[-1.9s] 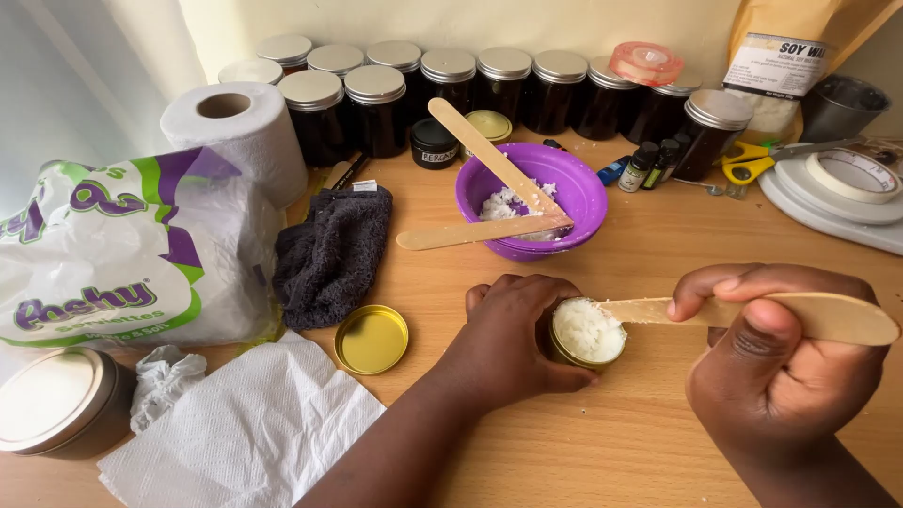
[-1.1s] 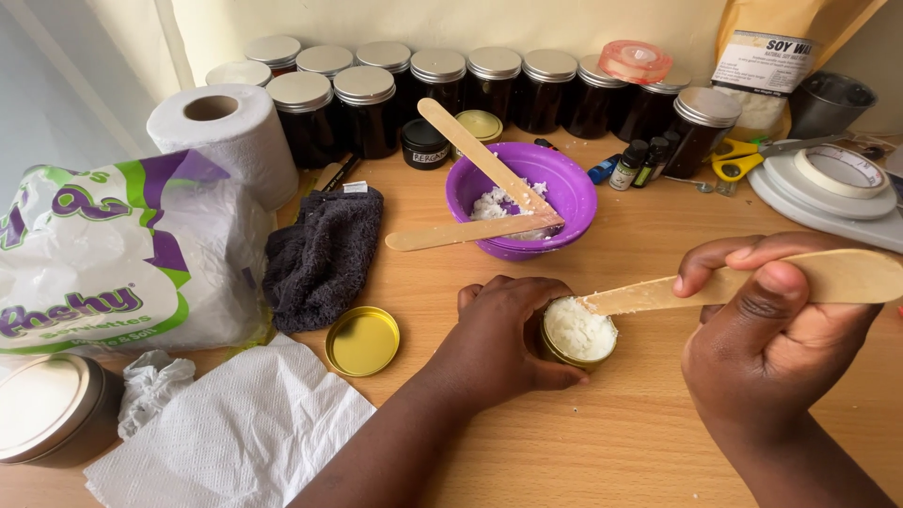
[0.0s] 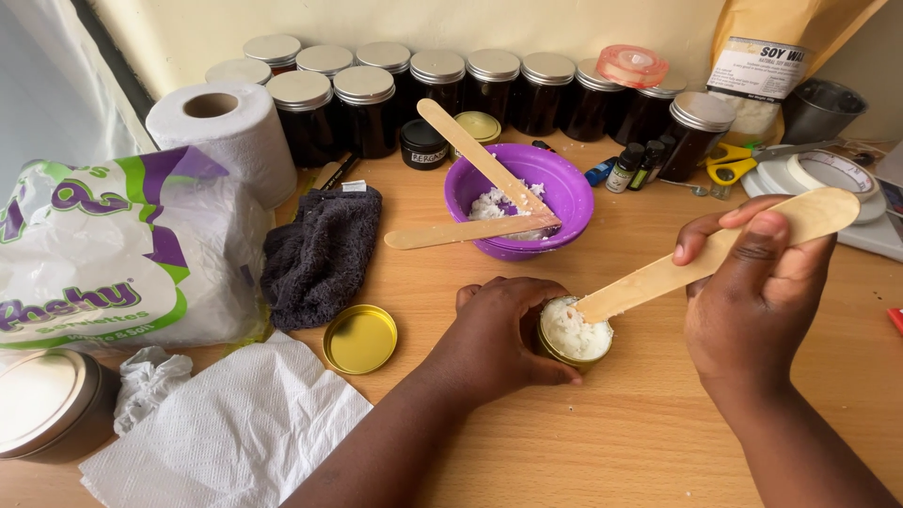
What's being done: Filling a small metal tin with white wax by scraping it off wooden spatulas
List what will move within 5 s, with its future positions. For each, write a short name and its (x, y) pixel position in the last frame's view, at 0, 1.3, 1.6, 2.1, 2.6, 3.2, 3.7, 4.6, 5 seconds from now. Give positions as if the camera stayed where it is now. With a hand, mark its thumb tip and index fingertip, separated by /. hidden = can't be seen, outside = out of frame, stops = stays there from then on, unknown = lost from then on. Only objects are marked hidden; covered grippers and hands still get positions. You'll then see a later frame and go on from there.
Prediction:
pale wooden spatula: (720, 254) (739, 284) (736, 283) (739, 273) (736, 282) (715, 253) (726, 261) (734, 286) (733, 268)
left hand: (582, 388)/(573, 307) (573, 380)/(570, 307) (574, 385)/(571, 306) (577, 389)/(572, 313) (578, 391)/(574, 313) (577, 392)/(576, 314) (584, 395)/(566, 285) (581, 389)/(571, 310) (580, 389)/(573, 310)
right hand: (771, 209)/(748, 223) (793, 256)/(741, 265) (768, 253)/(738, 263) (814, 227)/(757, 247) (788, 248)/(749, 267) (766, 207)/(740, 219) (794, 218)/(762, 224) (760, 245)/(736, 264) (768, 227)/(756, 237)

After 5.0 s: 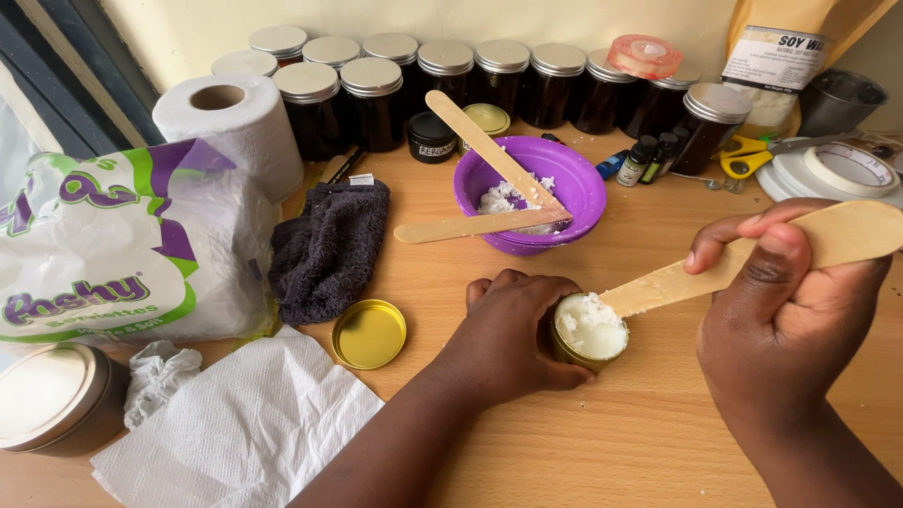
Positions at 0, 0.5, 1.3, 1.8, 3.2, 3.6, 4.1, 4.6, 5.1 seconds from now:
small gold metal tin with white wax: (588, 332) (590, 332) (577, 235) (551, 182) (540, 159) (550, 173) (535, 149) (521, 127) (558, 153)
pale wooden spatula: (752, 264) (714, 254) (749, 216) (680, 208) (610, 259) (697, 212) (671, 224) (556, 225) (658, 228)
left hand: (590, 387)/(582, 307) (591, 387)/(583, 303) (546, 262)/(587, 187) (503, 203)/(574, 141) (510, 173)/(565, 135) (528, 168)/(587, 145) (507, 149)/(573, 111) (486, 171)/(519, 109) (551, 161)/(533, 139)
right hand: (791, 222)/(777, 232) (768, 203)/(742, 212) outside/(861, 186) (782, 215)/(747, 223) (627, 295)/(619, 280) (740, 206)/(731, 213) (698, 246)/(706, 223) (578, 297)/(548, 283) (671, 229)/(675, 217)

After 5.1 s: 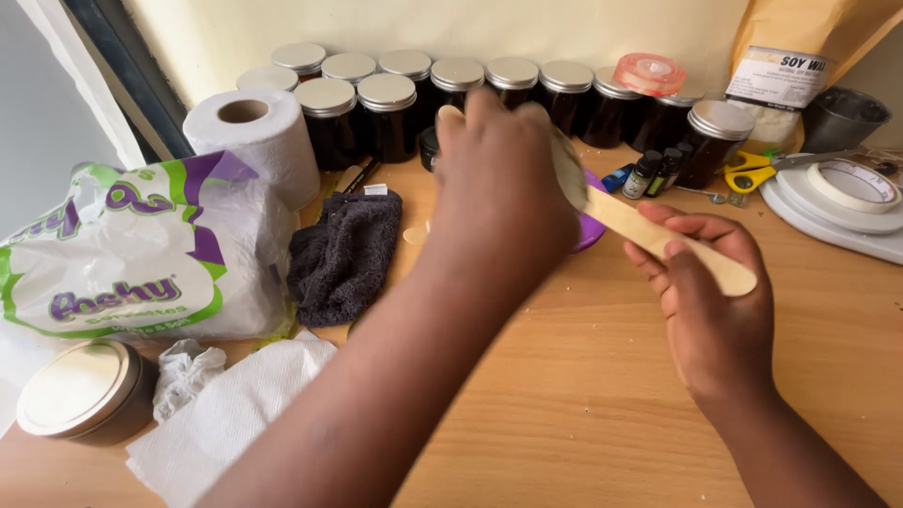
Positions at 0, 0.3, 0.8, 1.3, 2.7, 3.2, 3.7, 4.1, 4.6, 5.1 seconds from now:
small gold metal tin with white wax: (564, 172) (575, 334) (557, 336) stops
pale wooden spatula: (660, 243) (637, 240) (600, 249) (551, 269) (622, 234) (613, 241) (664, 250) (677, 250) (701, 236) (678, 230)
wooden spatula with pinkish tip: (423, 234) (423, 234) (489, 228) (484, 239) (518, 237) (517, 240) (515, 243) (510, 241) (482, 227) (473, 237)
left hand: (557, 178)/(540, 157) (567, 368)/(551, 309) (498, 199)/(496, 253) (445, 234)/(504, 272) (505, 228)/(515, 238) (514, 240)/(522, 228) (508, 238)/(516, 233) (496, 233)/(509, 227) (469, 222)/(481, 213) (461, 215)/(474, 235)
right hand: (672, 244)/(676, 233) (658, 256)/(658, 242) (614, 285)/(591, 260) (580, 319)/(548, 288) (678, 229)/(657, 243) (638, 245)/(640, 250) (684, 250)/(697, 265) (700, 246)/(712, 264) (730, 238)/(751, 224) (716, 240)/(695, 214)

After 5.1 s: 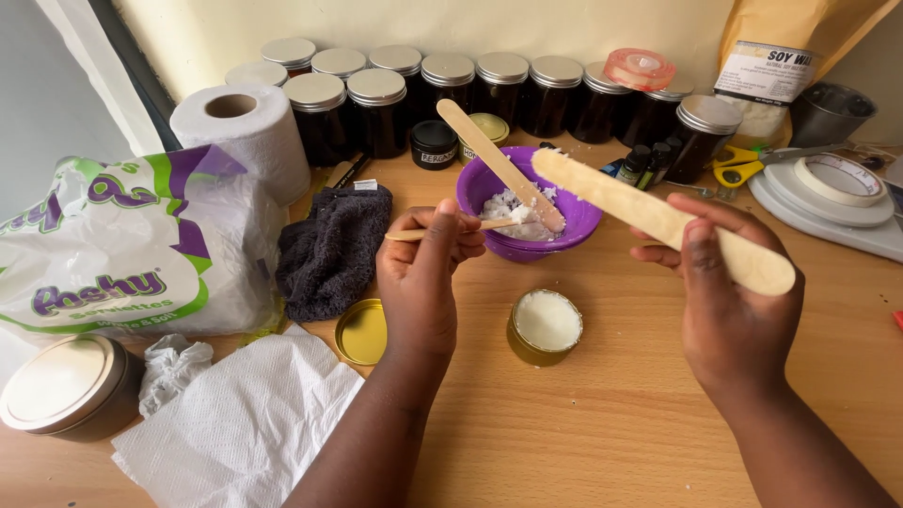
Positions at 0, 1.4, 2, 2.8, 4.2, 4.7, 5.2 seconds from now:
pale wooden spatula: (660, 220) (581, 253) (651, 207) (682, 215) (624, 215) (648, 213) (604, 248)
wooden spatula with pinkish tip: (459, 229) (438, 222) (520, 234) (469, 219) (498, 230) (465, 225) (474, 231)
left hand: (446, 207)/(459, 227) (410, 235)/(414, 234) (499, 229)/(531, 225) (437, 211)/(467, 208) (460, 214)/(495, 219) (427, 211)/(455, 216) (438, 214)/(470, 219)
right hand: (696, 229)/(678, 205) (592, 274)/(567, 251) (690, 218)/(693, 218) (722, 220)/(700, 205) (677, 220)/(631, 200) (679, 233)/(649, 201) (624, 307)/(606, 297)

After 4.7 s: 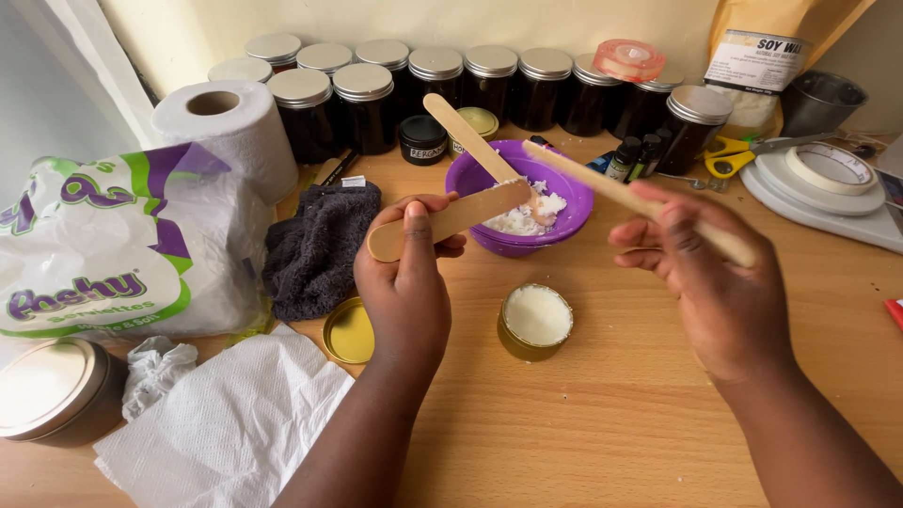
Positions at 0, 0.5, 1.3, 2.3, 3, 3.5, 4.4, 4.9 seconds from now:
small gold metal tin with white wax: (535, 322) (535, 322) (535, 322) (535, 322) (535, 322) (535, 318) (555, 319) (553, 319)
pale wooden spatula: (638, 203) (594, 241) (569, 263) (607, 232) (679, 209) (688, 259) (697, 253) (675, 259)
wooden spatula with pinkish tip: (451, 219) (460, 224) (417, 222) (420, 221) (450, 203) (457, 208) stops
left hand: (412, 205)/(442, 210) (423, 207)/(456, 212) (396, 215)/(397, 265) (385, 222)/(383, 268) (429, 204)/(410, 207) (581, 359)/(484, 274) (572, 365)/(553, 295) (574, 365)/(552, 296)
right hand: (669, 223)/(639, 191) (616, 299)/(597, 289) (604, 303)/(576, 267) (624, 256)/(609, 223) (757, 194)/(711, 199) (742, 214)/(698, 232) (757, 206)/(739, 201) (738, 201)/(712, 203)

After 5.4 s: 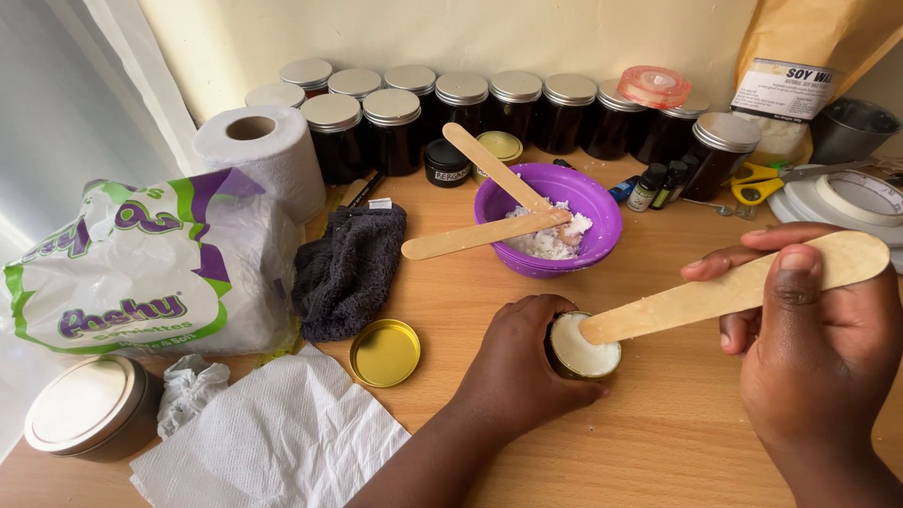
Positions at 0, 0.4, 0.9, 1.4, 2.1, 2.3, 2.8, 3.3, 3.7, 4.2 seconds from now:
pale wooden spatula: (734, 291) (747, 295) (742, 293) (739, 301) (722, 285) (701, 288) (755, 293) (758, 308) (749, 312) (720, 291)
left hand: (602, 393)/(576, 321) (602, 391)/(579, 324) (598, 386)/(580, 320) (597, 390)/(578, 324) (598, 398)/(586, 338) (599, 397)/(586, 344) (611, 412)/(570, 296) (601, 389)/(581, 325) (599, 394)/(584, 327) (601, 397)/(588, 337)
right hand: (802, 245)/(757, 246) (808, 257)/(774, 244) (820, 241)/(767, 243) (824, 256)/(776, 260) (781, 229)/(758, 244) (771, 229)/(743, 243) (873, 239)/(809, 251) (853, 261)/(797, 270) (804, 271)/(767, 289) (787, 239)/(759, 252)

